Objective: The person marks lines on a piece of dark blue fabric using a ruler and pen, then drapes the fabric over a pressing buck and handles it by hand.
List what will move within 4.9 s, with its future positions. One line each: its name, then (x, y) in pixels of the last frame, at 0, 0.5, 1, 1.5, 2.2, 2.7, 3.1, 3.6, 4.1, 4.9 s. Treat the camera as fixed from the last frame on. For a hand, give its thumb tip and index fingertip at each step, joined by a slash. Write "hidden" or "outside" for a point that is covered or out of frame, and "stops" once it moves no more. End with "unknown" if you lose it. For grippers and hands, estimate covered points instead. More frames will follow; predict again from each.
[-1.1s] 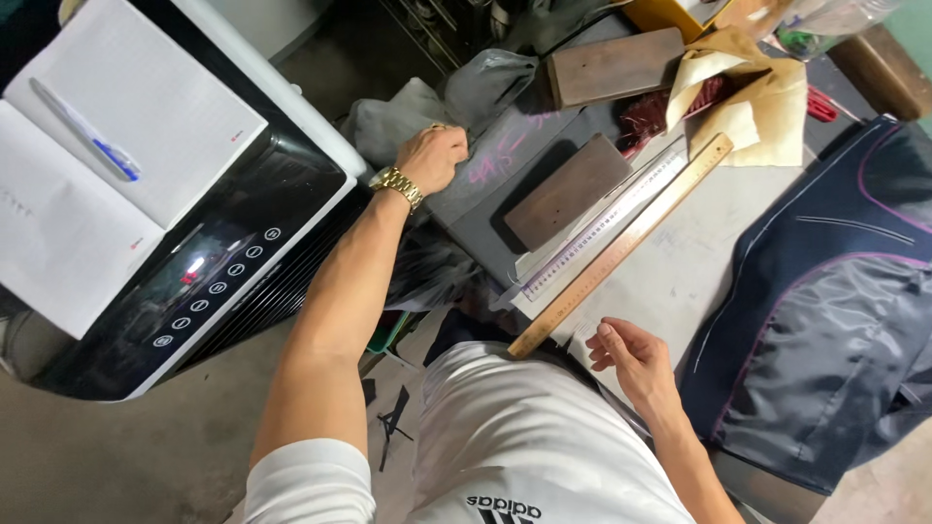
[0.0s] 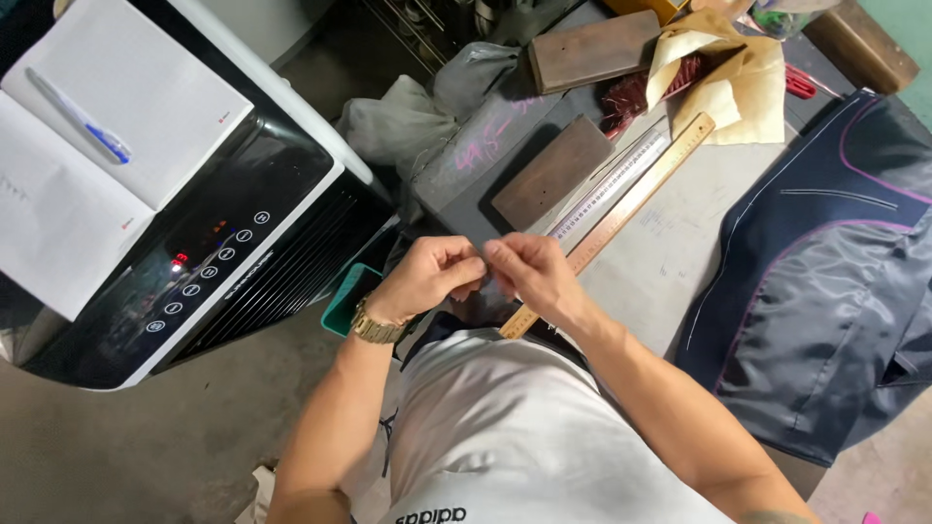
thin white sewing thread: hidden hidden hidden hidden outside outside (822, 15) (862, 26) (834, 48) (763, 129)
small sewing needle: (484, 256) (537, 232) (599, 204) hidden hidden hidden hidden hidden (649, 185) (675, 233)
left hand: (486, 264)/(480, 279) (391, 303)/(398, 294) (592, 204)/(593, 205) (587, 281)/(584, 290) (569, 268)/(573, 267) (608, 208)/(602, 218) (724, 113)/(711, 107) (682, 166)/(683, 168) (649, 184)/(642, 180) (687, 255)/(667, 252)
right hand: (486, 242)/(489, 280) (564, 218)/(554, 239) (592, 201)/(597, 228) outside outside outside (740, 89)/(772, 70) (691, 177)/(764, 96) (649, 210)/(696, 133) (689, 234)/(705, 162)

